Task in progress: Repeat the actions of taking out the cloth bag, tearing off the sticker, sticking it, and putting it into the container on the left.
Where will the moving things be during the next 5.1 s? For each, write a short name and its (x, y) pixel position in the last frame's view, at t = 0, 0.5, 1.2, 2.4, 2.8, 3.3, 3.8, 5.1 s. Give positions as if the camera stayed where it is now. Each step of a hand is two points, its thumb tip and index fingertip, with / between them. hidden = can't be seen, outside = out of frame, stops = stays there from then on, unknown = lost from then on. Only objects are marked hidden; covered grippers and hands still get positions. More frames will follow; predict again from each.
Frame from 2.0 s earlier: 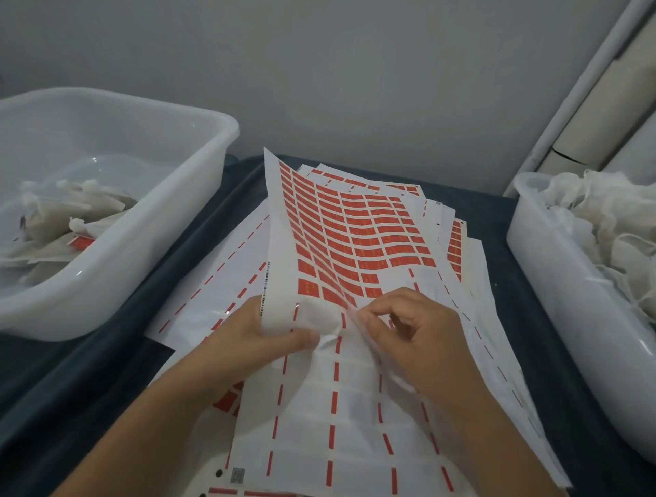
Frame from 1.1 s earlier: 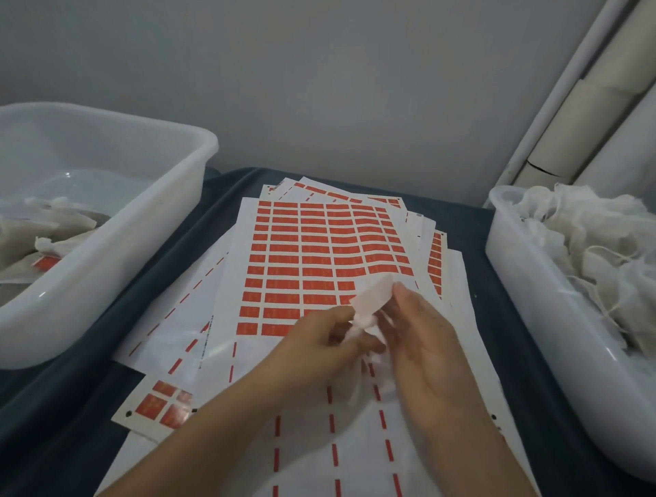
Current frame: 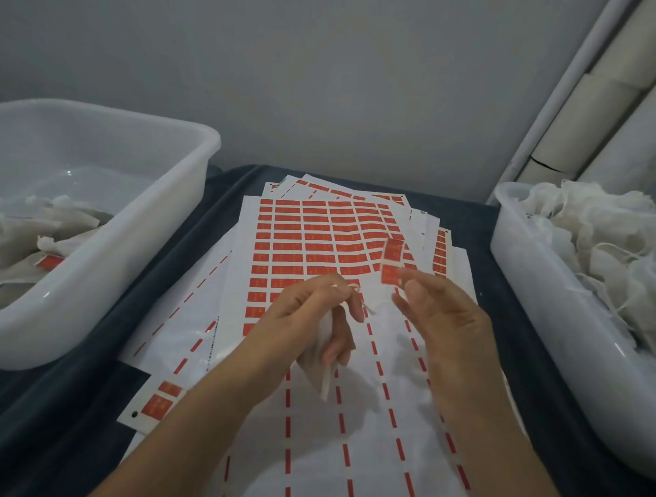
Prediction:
small white cloth bag: (322, 354) (320, 348) (306, 348) (321, 350) (318, 347) (312, 352) (312, 353) hidden
red sticker label: (393, 261) (391, 261) (406, 297) (378, 304) (372, 302) (366, 302) (367, 308) (376, 310)
left hand: (347, 283)/(371, 313) (361, 277)/(369, 302) (353, 281)/(361, 294) (370, 308)/(375, 306) (370, 301)/(374, 316) (360, 300)/(375, 300) (369, 301)/(371, 325) (367, 327)/(370, 304)
right hand: (409, 291)/(393, 268) (372, 298)/(376, 299) (409, 289)/(397, 259) (389, 310)/(381, 282) (392, 300)/(379, 278) (387, 313)/(375, 301) (383, 309)/(380, 305) (382, 307)/(385, 313)

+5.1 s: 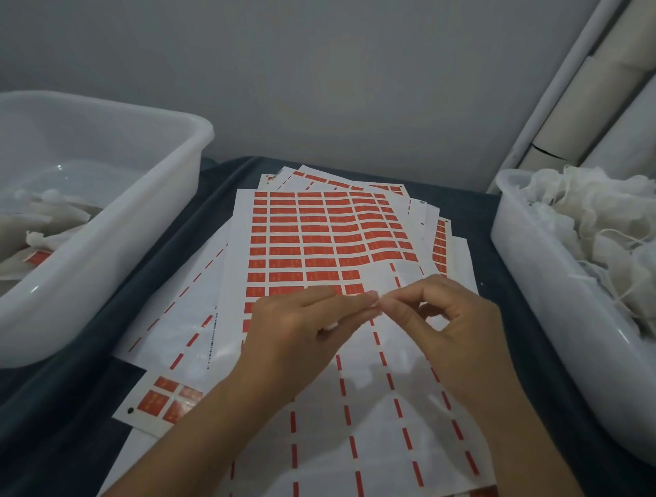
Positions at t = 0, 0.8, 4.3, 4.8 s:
small white cloth bag: hidden (320, 363) (63, 232) (63, 232)
red sticker label: (375, 302) (365, 285) (53, 214) (53, 214)
left hand: (366, 319)/(369, 296) (355, 288)/(362, 295) (323, 287)/(342, 283) (338, 296)/(348, 258)
right hand: (381, 299)/(384, 305) (385, 299)/(375, 282) unknown

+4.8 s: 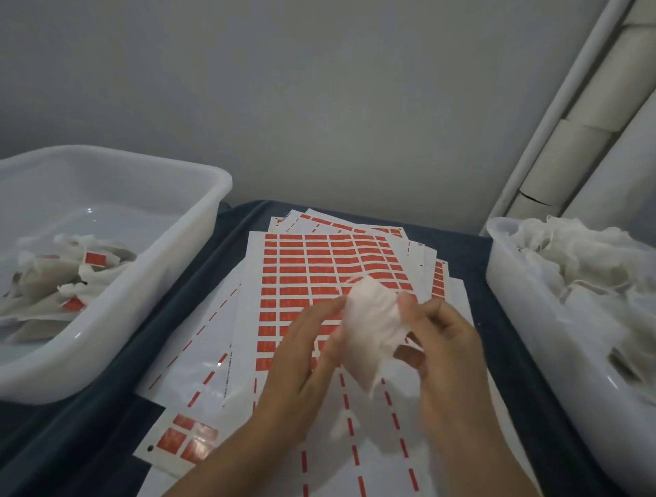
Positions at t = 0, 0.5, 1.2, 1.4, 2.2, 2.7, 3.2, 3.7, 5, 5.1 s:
small white cloth bag: (371, 328) (345, 344) (338, 373) (341, 376) (328, 304) (344, 353) (370, 382) (361, 378) (360, 360) (359, 372)
left hand: (350, 338)/(357, 303) (333, 326)/(343, 323) (359, 338)/(360, 332) (358, 344)/(360, 341) (310, 305)/(335, 298) (342, 336)/(333, 371) (373, 375)/(375, 378) (365, 362)/(369, 365) (352, 331)/(353, 347) (337, 322)/(347, 340)
right hand: (404, 301)/(394, 306) (401, 312)/(394, 297) (363, 331)/(365, 340) (399, 323)/(383, 332) (329, 394)/(321, 395) (368, 326)/(368, 335) (372, 326)/(373, 332) (365, 342)/(357, 340) (361, 344)/(347, 327) (357, 350)/(349, 322)

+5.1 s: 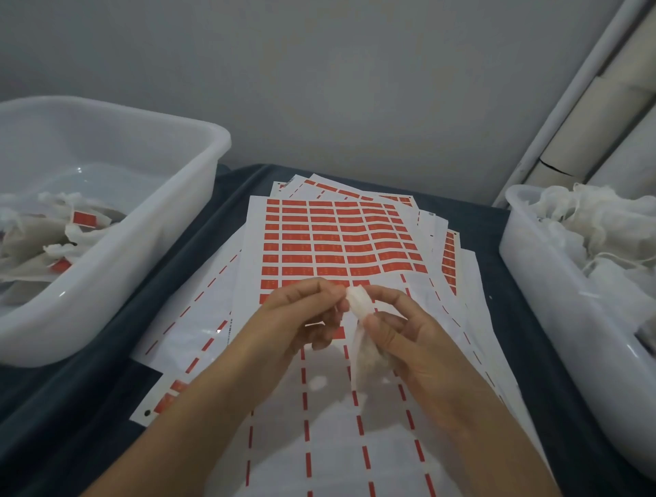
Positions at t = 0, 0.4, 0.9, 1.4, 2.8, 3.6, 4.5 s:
sheet of red stickers: (345, 332) (345, 332) (345, 332) (356, 340) (361, 334) (340, 330) (343, 324)
small white cloth bag: (366, 343) (364, 354) (236, 381) (187, 394) hidden (179, 400) (330, 361)
red sticker label: hidden hidden (289, 338) (289, 338) (330, 333) (371, 287) (397, 254)
left hand: (344, 290)/(354, 309) (299, 262)/(301, 272) (260, 263)/(269, 288) (269, 324)/(254, 314) (327, 329)/(327, 336) (266, 305)/(257, 300) (345, 231)/(380, 239)
right hand: (365, 320)/(356, 291) (357, 318)/(344, 289) (345, 321)/(333, 310) (304, 360)/(326, 302) (337, 335)/(325, 322) (388, 297)/(365, 287) (364, 314)/(361, 287)

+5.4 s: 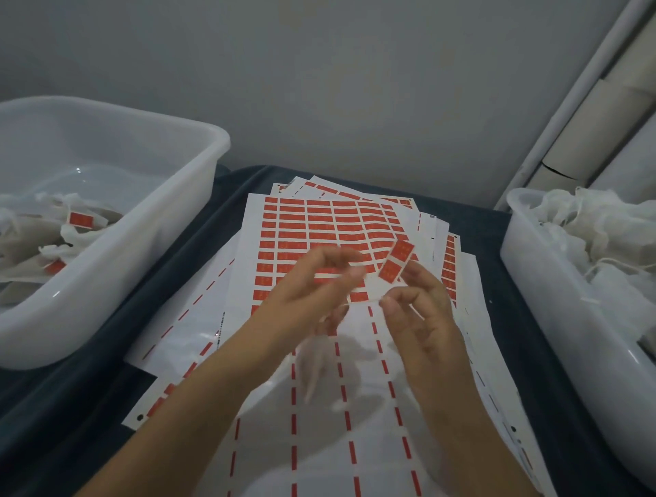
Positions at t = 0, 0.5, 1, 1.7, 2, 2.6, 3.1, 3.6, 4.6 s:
small white cloth bag: (315, 361) (319, 351) (319, 350) (319, 355) (318, 354) (324, 316) (331, 342) (339, 369) (344, 372)
red sticker label: (396, 261) (434, 284) (377, 304) (384, 308) (380, 308) (380, 305) (386, 302) (382, 297) (372, 304)
left hand: (363, 256)/(366, 257) (360, 279)/(364, 290) (375, 294)/(376, 301) (378, 301)/(380, 308) (381, 300)/(380, 307) (398, 297)/(375, 262) (390, 312)/(393, 289) (376, 294)/(391, 295) (373, 299)/(380, 308)
right hand: (378, 293)/(374, 297) (443, 276)/(460, 248) (388, 305)/(373, 284) (393, 305)/(391, 292) (388, 309)/(390, 294) (390, 300)/(409, 258) (410, 292)/(433, 254) (394, 306)/(387, 288) (386, 316)/(400, 295)

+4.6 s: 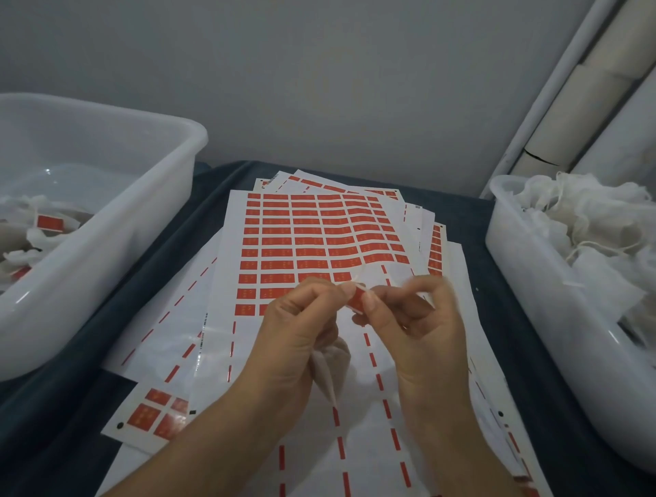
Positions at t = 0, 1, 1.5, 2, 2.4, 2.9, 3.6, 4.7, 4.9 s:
small white cloth bag: (330, 367) hidden hidden (62, 205) stops
red sticker label: (357, 297) hidden hidden (34, 195) stops
small white cloth bag: (607, 283) (607, 283) (500, 278) (356, 270) (338, 299) (319, 332) (311, 338) (300, 277) (284, 278)

